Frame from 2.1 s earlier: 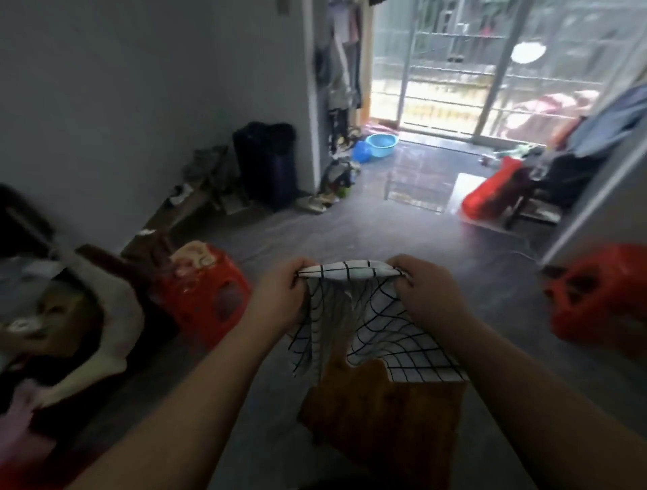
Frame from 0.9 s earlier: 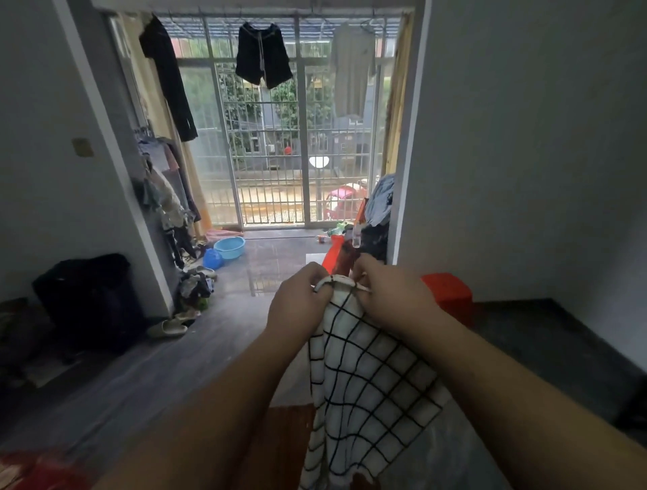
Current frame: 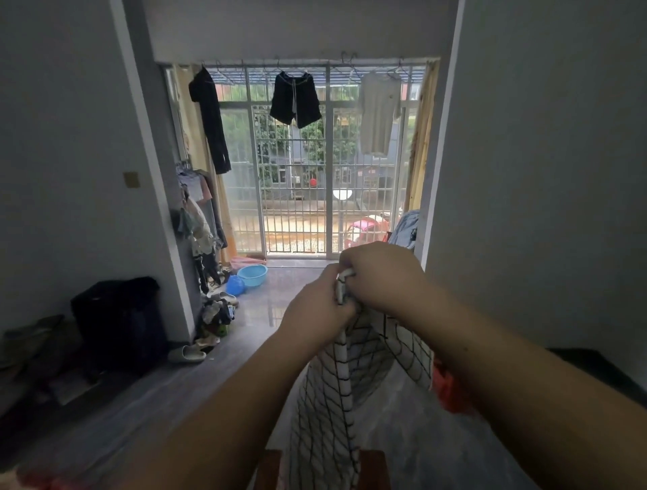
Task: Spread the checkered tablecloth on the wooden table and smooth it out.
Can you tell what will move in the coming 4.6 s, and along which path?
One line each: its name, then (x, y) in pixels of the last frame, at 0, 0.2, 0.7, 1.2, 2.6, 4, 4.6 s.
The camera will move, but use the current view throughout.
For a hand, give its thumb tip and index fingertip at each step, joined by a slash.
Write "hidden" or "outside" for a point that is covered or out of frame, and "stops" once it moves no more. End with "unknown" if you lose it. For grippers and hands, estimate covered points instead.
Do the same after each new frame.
white checkered tablecloth: (339, 379) (340, 371) (336, 359) (339, 372) (342, 375) (295, 397) (312, 354)
left hand: (357, 295)/(352, 272) (342, 277)/(341, 289) (309, 261)/(317, 264) (345, 328)/(350, 318) (265, 294)/(263, 296) (196, 303)/(200, 298) (244, 243)/(242, 247)
right hand: (356, 273)/(342, 272) (346, 270)/(341, 264) (333, 343)/(361, 292) (378, 317)/(354, 292) (439, 332)/(418, 323) (392, 310)/(385, 310) (388, 254)/(383, 250)

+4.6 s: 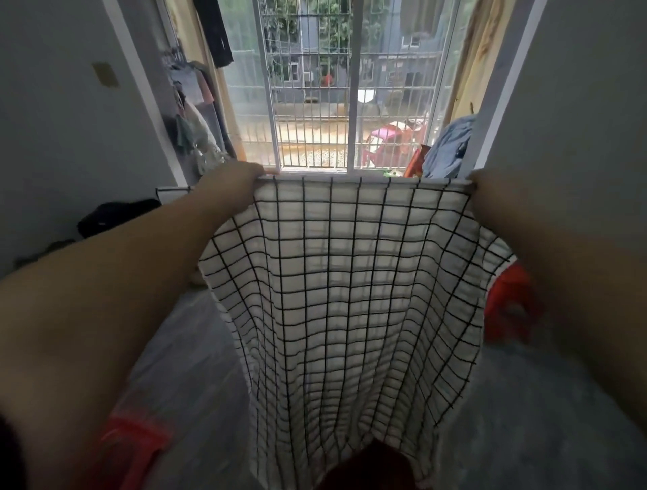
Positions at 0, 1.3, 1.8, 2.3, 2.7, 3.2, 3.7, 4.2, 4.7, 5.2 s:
white checkered tablecloth: (349, 313) (362, 324) (364, 420) (357, 489) outside outside outside outside outside outside
left hand: (259, 179)/(256, 184) (261, 344)/(275, 334) outside/(266, 482) outside outside outside outside outside outside outside
right hand: (482, 200)/(471, 192) (477, 371)/(461, 354) outside outside outside outside outside outside outside outside

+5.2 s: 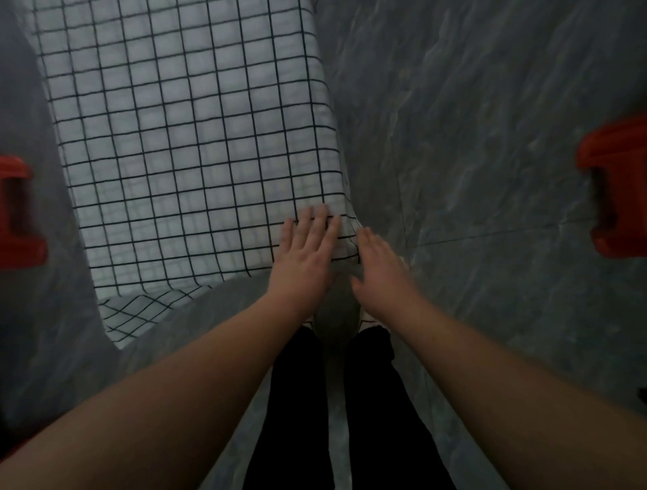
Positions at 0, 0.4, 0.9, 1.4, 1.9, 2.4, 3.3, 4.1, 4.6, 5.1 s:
white checkered tablecloth: (192, 136) (199, 141) (197, 147) (180, 129) (134, 125) (94, 151) (113, 175) (114, 171) (93, 133) (145, 115)
left hand: (336, 268)/(332, 213) (339, 256)/(334, 213) (330, 259)/(314, 209) (313, 264)/(307, 207) (166, 313)/(141, 268) (91, 322)/(79, 294) (113, 296)/(117, 306) (125, 292)/(113, 263) (101, 287)/(79, 242) (108, 227)/(86, 214)
right hand: (349, 272)/(361, 225) (343, 263)/(340, 230) (345, 257)/(337, 244) (356, 281)/(356, 232) (190, 293)/(186, 250) (83, 293)/(74, 255) (114, 291)/(94, 257) (110, 289)/(93, 258) (101, 270)/(87, 241) (164, 237)/(165, 195)

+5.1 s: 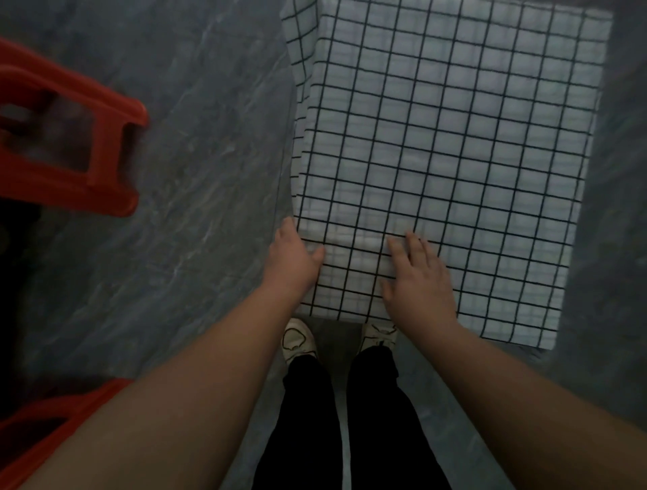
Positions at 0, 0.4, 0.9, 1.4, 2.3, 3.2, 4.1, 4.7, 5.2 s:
white checkered tablecloth: (445, 167) (449, 161) (448, 165) (448, 157) (427, 157) (433, 170) stops
left hand: (323, 245)/(292, 220) (323, 230)/(291, 192) (333, 190)/(310, 151) (322, 128)/(303, 100) (292, 112)/(288, 112) (271, 124)/(266, 101) unknown
right hand: (384, 276)/(396, 235) (417, 258)/(426, 223) (432, 227)/(441, 193) (391, 171)/(398, 132) (319, 113)/(329, 77) (317, 105)/(324, 66) unknown

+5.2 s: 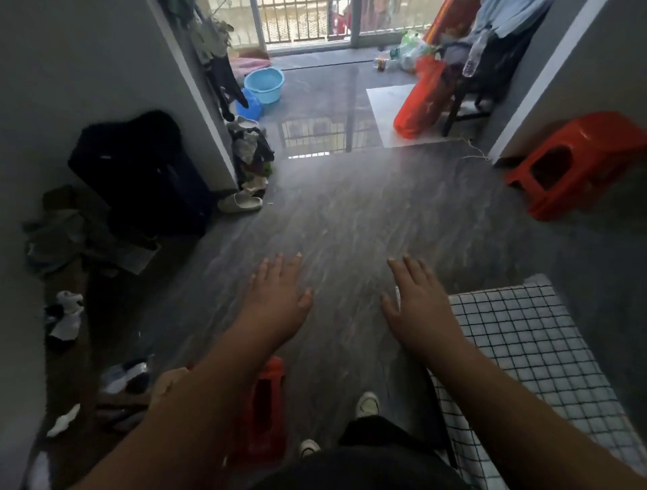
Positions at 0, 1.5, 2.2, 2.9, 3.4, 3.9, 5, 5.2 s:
white checkered tablecloth: (531, 379) (531, 379) (531, 379) (531, 379) (498, 363) (505, 363) (511, 368) (515, 373)
left hand: (307, 286)/(294, 251) (552, 123)/(576, 122) (522, 248)/(550, 274) (438, 292)/(441, 314) (424, 299)/(421, 315) (428, 303)/(422, 317) (425, 301)/(430, 328) (430, 303)/(445, 329)
right hand: (383, 292)/(394, 256) (546, 149)/(576, 166) (480, 254)/(485, 285) (410, 288)/(403, 301) (405, 298)/(405, 305) (397, 300)/(397, 299) (424, 303)/(422, 326) (427, 304)/(430, 324)

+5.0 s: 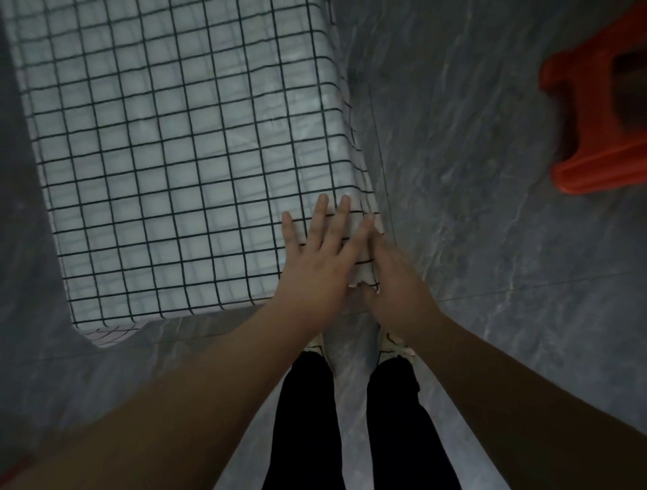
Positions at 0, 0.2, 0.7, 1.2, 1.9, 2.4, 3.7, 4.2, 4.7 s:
white checkered tablecloth: (197, 152) (191, 145) (187, 140) (187, 131) (187, 131) (179, 147) (126, 132) (158, 117) (161, 137)
left hand: (359, 283)/(365, 211) (343, 279)/(324, 215) (357, 279)/(328, 212) (300, 296)/(284, 234) (74, 365)/(50, 320) (107, 335)/(102, 306) (98, 299)/(106, 261) (158, 305)/(149, 259) (184, 311)/(187, 265)
right hand: (357, 279)/(367, 224) (352, 276)/(351, 229) (335, 274)/(333, 238) (357, 271)/(341, 221) (97, 339)/(86, 286) (82, 323)/(70, 285) (167, 275)/(164, 244) (249, 286)/(241, 243) (213, 318)/(197, 264)

